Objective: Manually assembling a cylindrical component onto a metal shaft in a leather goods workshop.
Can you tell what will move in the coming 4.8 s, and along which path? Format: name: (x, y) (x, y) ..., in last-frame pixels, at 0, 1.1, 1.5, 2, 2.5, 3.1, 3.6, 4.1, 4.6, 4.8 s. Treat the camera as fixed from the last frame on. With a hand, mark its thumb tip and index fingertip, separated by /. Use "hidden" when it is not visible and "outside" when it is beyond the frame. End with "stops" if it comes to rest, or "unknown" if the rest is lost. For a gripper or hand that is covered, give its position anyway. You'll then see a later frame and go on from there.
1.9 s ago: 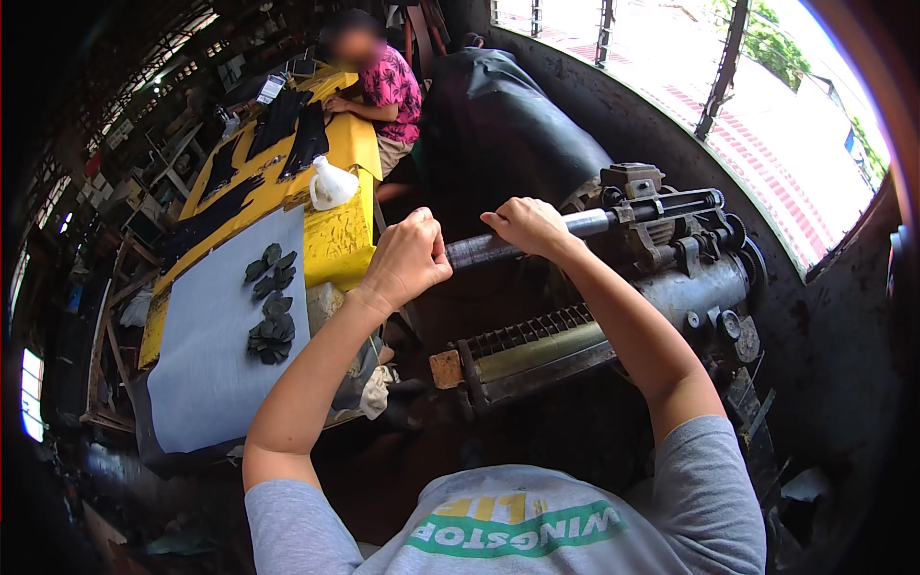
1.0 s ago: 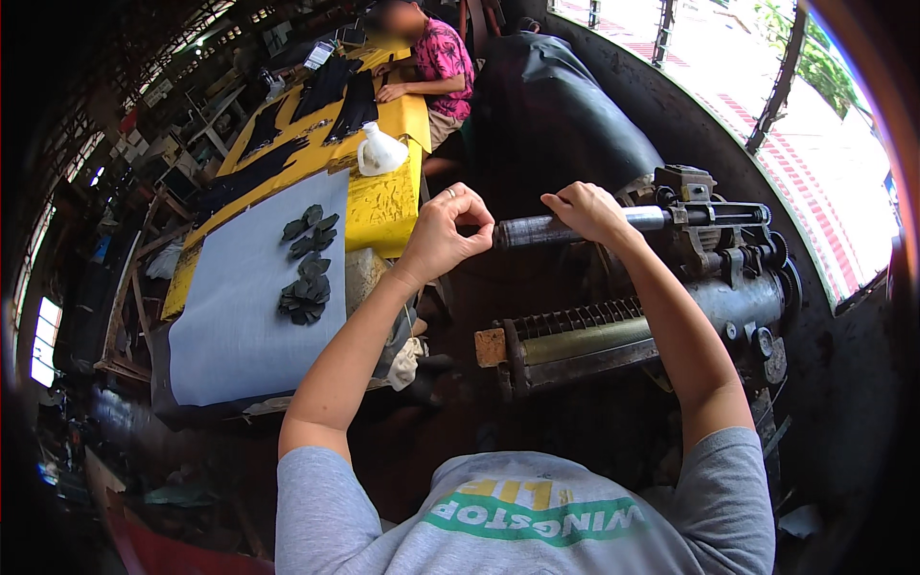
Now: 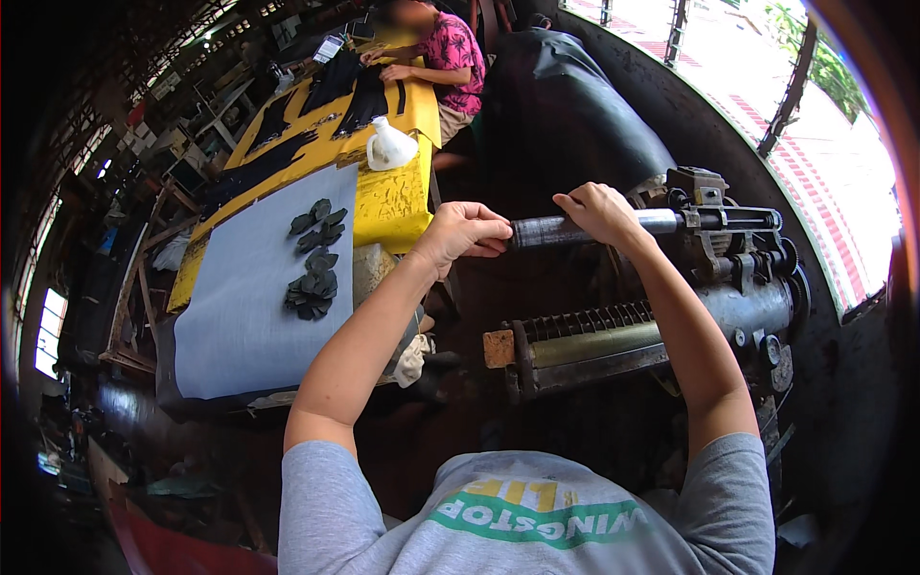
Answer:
left hand: (511, 228)/(509, 226) (508, 226)/(508, 227) (510, 222)/(507, 225) (509, 226)/(509, 224) (511, 247)/(513, 224) (514, 256)/(513, 223) (511, 255)/(511, 231) (516, 259)/(519, 244) (511, 247)/(510, 226) (511, 251)/(511, 232)
right hand: (557, 197)/(576, 213) (557, 197)/(574, 213) (557, 197)/(574, 212) (557, 197)/(575, 213) (552, 228)/(577, 229) (565, 254)/(564, 217) stops

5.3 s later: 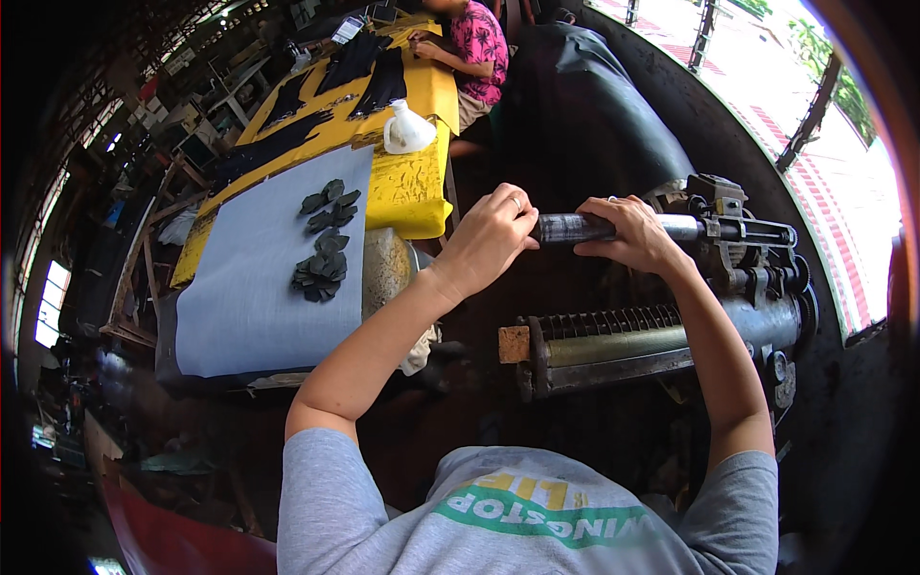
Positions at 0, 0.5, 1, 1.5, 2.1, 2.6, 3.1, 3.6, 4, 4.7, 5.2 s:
left hand: (533, 245)/(534, 217) (531, 247)/(535, 228) (533, 249)/(529, 229) (534, 242)/(540, 226) (525, 252)/(516, 237) (535, 227)/(519, 236) (527, 234)/(518, 232) (529, 240)/(531, 229) (530, 243)/(531, 238) stops

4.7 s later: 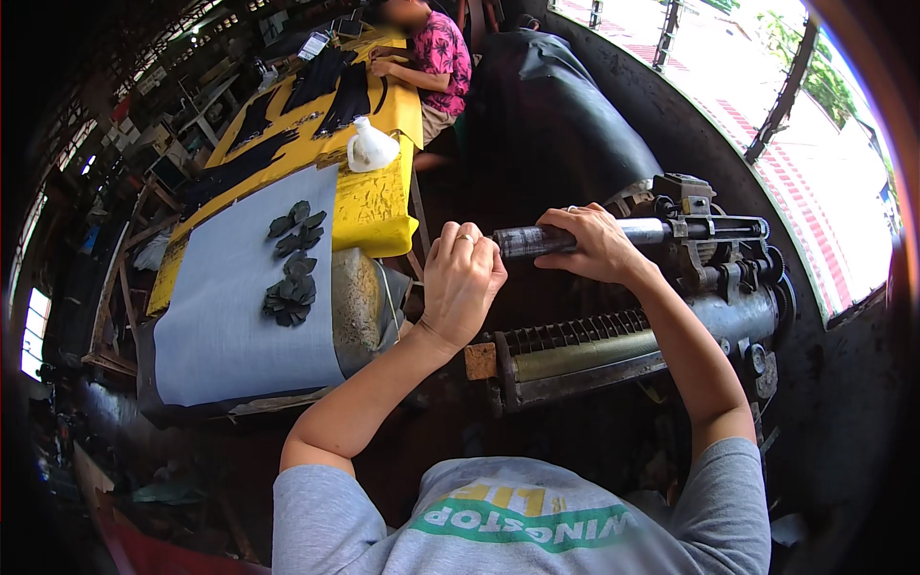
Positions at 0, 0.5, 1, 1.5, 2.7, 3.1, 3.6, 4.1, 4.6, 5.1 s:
left hand: (491, 258)/(491, 256) (494, 257)/(488, 251) (489, 255)/(489, 245) (493, 263)/(484, 252) (493, 269)/(485, 254) (501, 268)/(494, 245) (509, 267)/(497, 229) (501, 246)/(497, 231) (493, 239)/(491, 236) (491, 237)/(489, 233)
right hand: (540, 264)/(547, 228) (540, 263)/(547, 227) (540, 261)/(547, 226) (542, 263)/(547, 226) (512, 259)/(510, 258) (515, 262)/(514, 260) (527, 219)/(533, 213) (549, 194)/(544, 194) (539, 206)/(533, 206) (542, 210)/(533, 210)

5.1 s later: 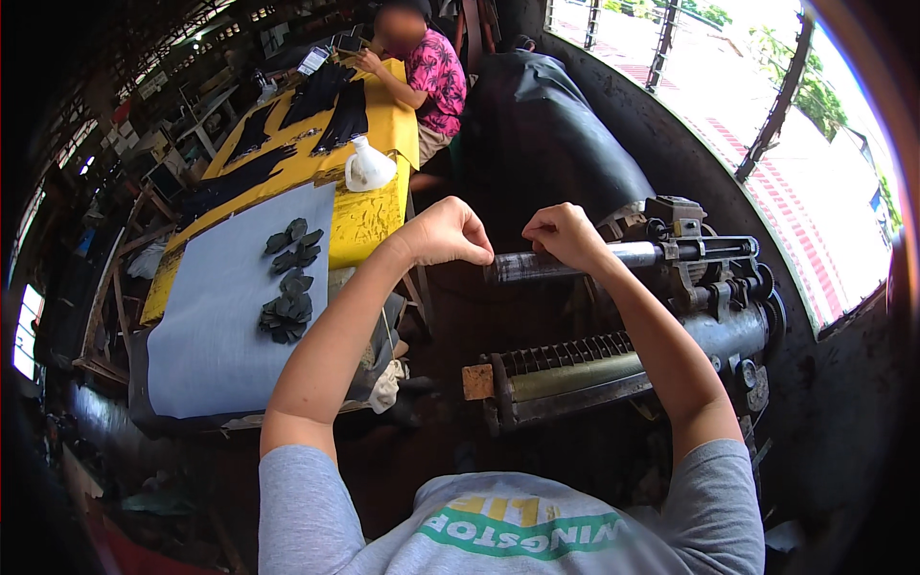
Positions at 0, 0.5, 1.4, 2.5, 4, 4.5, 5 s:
right hand: (539, 234)/(530, 234) (541, 237)/(528, 234) (543, 230)/(530, 229) (504, 255)/(499, 245) (507, 247)/(504, 245) (500, 246)/(496, 243) (507, 262)/(500, 248)

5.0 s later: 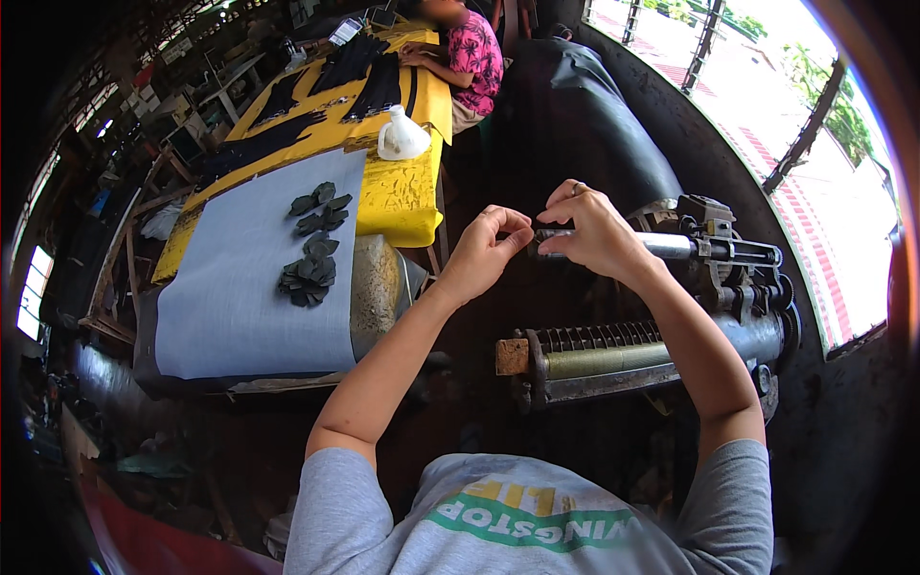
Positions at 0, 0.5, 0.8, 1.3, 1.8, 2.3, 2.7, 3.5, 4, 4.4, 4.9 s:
left hand: (531, 233)/(528, 233) (525, 233)/(526, 216) (532, 239)/(534, 229) (544, 248)/(535, 237) (538, 253)/(527, 249) (533, 260)/(528, 248) (539, 262)/(534, 230) (537, 247)/(533, 240) (537, 258)/(522, 248) (510, 251)/(509, 236) (537, 259)/(543, 239)
right hand: (549, 240)/(543, 224) (555, 244)/(551, 241) (556, 240)/(552, 237) (554, 236)/(548, 233) (565, 231)/(548, 220) (552, 259)/(550, 257) (575, 231)/(579, 229) (582, 216)/(588, 217) (581, 216)/(589, 214) (588, 204)/(587, 206) (586, 196)/(593, 212)

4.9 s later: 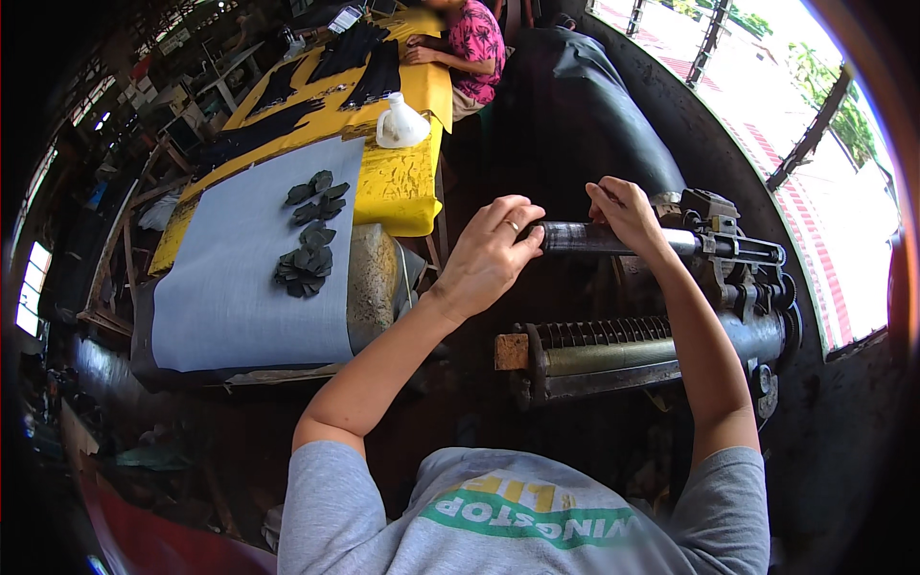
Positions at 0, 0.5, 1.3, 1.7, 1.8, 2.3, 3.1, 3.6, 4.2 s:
left hand: (538, 252)/(545, 231) (539, 255)/(540, 240) (537, 254)/(538, 235) (539, 252)/(537, 232) (539, 252)/(537, 233) (541, 252)/(533, 241) (520, 245)/(526, 223) (529, 270)/(537, 263) (542, 251)/(539, 236)
right hand: (589, 188)/(596, 204) (589, 206)/(589, 204) stops

